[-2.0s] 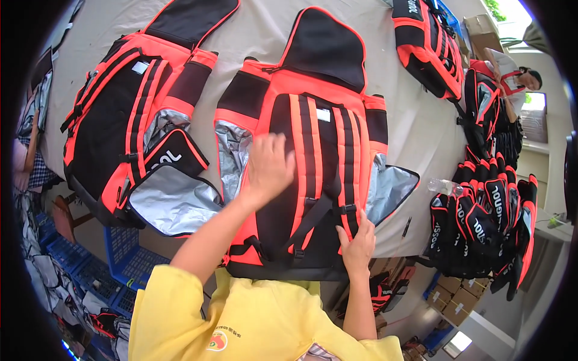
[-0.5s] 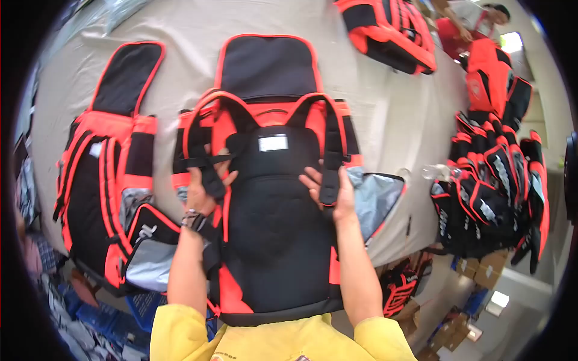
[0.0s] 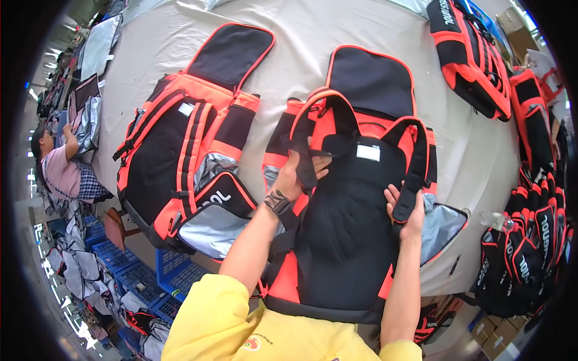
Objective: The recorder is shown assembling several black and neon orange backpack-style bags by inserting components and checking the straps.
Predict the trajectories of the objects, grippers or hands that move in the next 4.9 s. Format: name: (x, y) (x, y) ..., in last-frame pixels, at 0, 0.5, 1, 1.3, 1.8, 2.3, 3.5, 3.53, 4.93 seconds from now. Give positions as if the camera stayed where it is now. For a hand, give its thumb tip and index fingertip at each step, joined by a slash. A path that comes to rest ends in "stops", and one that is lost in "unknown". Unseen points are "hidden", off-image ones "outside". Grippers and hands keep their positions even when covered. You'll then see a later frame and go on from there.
black and neon orange backpack: (348, 203) (351, 241) (347, 234) (357, 242) (374, 263) (398, 292) (368, 237) (368, 240) (364, 230)
left hand: (294, 147)/(313, 142) (401, 211)/(406, 203) (423, 191)/(423, 189) (418, 194)/(420, 192) (384, 173)/(385, 171) (374, 294)/(370, 280) (285, 261)/(287, 260) (284, 261)/(286, 258) (291, 263)/(293, 269)
right hand: (422, 190)/(404, 182) (399, 215)/(403, 192) (335, 260)/(350, 246) (316, 247)/(317, 247) outside/(370, 343) (363, 344)/(375, 341) (415, 287)/(423, 282) (424, 289)/(433, 285) (384, 301)/(386, 298)

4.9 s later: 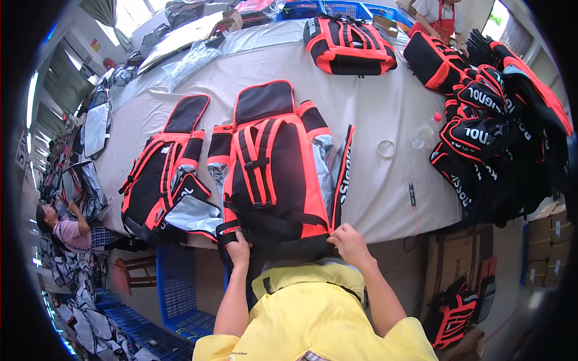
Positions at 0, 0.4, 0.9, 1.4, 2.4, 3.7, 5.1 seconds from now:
black and neon orange backpack: (274, 176) (278, 180) (280, 180) (278, 180) (280, 168) (284, 167) (269, 173)
left hand: (238, 228)/(244, 238) (236, 229)/(240, 236) (234, 238)/(238, 249) (302, 176)/(286, 160) (273, 187)/(273, 168) (258, 186)/(255, 182) (226, 232)/(230, 215)
right hand: (329, 239)/(332, 237) (334, 182)/(355, 168) (370, 222)/(366, 221) (360, 230)/(355, 230) (354, 234)/(349, 239) (293, 247)/(300, 236) (347, 226)/(333, 205)

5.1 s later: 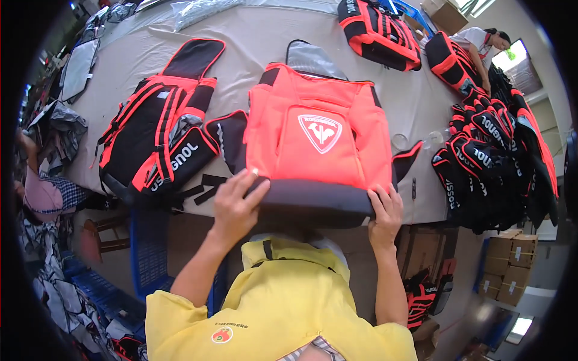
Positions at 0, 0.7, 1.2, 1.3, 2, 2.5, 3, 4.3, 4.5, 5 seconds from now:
black and neon orange backpack: (318, 144) (314, 142) (319, 145) (327, 154) (332, 157) (337, 157) (328, 152) (322, 145) stops
left hand: (254, 202)/(268, 184) (279, 223)/(275, 204) (291, 212)/(272, 171) (285, 212)/(275, 172) (351, 186)/(360, 176) (357, 176)/(362, 164) (351, 152)/(348, 136) (295, 202)/(293, 204) (303, 197)/(301, 199) (303, 193)/(303, 196)
right hand: (378, 210)/(374, 189) (292, 129)/(298, 116) (305, 235)/(319, 219) (305, 261)/(317, 246) (306, 241)/(309, 237) (297, 267)/(302, 266) (299, 265)/(299, 259) (319, 142)/(319, 140) (308, 139)/(309, 137) (315, 141)/(316, 141)

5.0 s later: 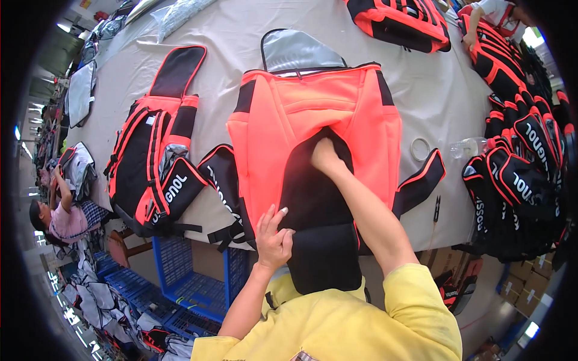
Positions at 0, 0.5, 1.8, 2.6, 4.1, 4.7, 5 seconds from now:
black and neon orange backpack: (316, 158) (304, 163) (296, 159) (291, 157) (255, 153) stops
black thread snips with orange cord: (437, 208) (437, 208) (437, 196) (252, 164) (236, 173) stops
left hand: (289, 233)/(291, 233) (283, 232)/(285, 222) (238, 163)/(243, 171) (249, 163)/(257, 167) (231, 177)/(245, 171) unknown
right hand: (311, 152)/(314, 151) (320, 256)/(311, 248) (430, 195)/(437, 196) (247, 167)/(255, 161) (241, 180)/(244, 165) stops

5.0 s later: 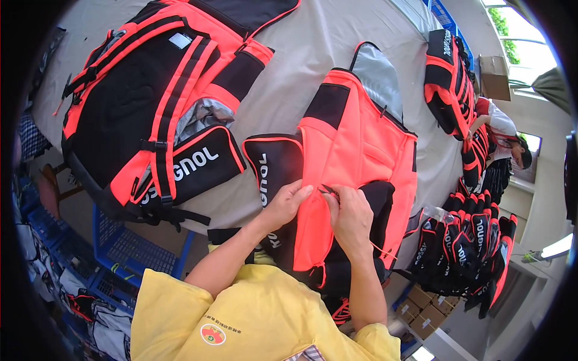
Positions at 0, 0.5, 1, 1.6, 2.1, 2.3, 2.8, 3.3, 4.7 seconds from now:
black thread snips with orange cord: (330, 191) (327, 190) (325, 190) (325, 194) (333, 192) (330, 192) (359, 195) (329, 193) (345, 196)
left hand: (309, 187)/(321, 184) (309, 187)/(322, 186) (308, 187)/(321, 187) (313, 190)/(320, 191) (314, 191)/(318, 189) (314, 191)/(315, 190) (312, 182)/(314, 190) (313, 181)/(310, 193) (311, 185)/(321, 186)
right hand: (328, 196)/(337, 189) (324, 194)/(331, 188) (324, 195)/(328, 189) (324, 196)/(327, 187) (326, 190)/(329, 185) (321, 190)/(325, 189) (350, 192)/(345, 193) (326, 199)/(336, 188) (333, 199)/(340, 188)

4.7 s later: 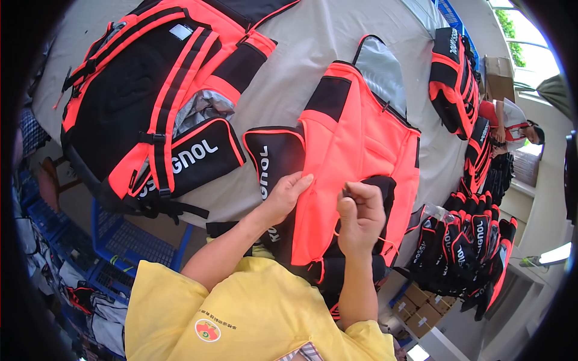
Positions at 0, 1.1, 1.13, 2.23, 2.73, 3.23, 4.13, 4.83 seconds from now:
black thread snips with orange cord: (346, 193) (326, 182) (326, 182) (343, 202) (319, 193) (315, 190) (341, 194) (335, 192)
left hand: (311, 180)/(322, 181) (311, 178)/(315, 186) (311, 180)/(315, 186) (304, 187)/(300, 169) (305, 185)/(306, 181) (302, 184)/(303, 181) (314, 185)/(314, 173) (307, 176)/(307, 179)
right hand: (334, 196)/(342, 184) (321, 184)/(328, 178) (322, 184)/(328, 178) (333, 203)/(340, 200) (319, 199)/(327, 195) (315, 197)/(324, 193) (335, 194)/(343, 190) (330, 193)/(338, 188)

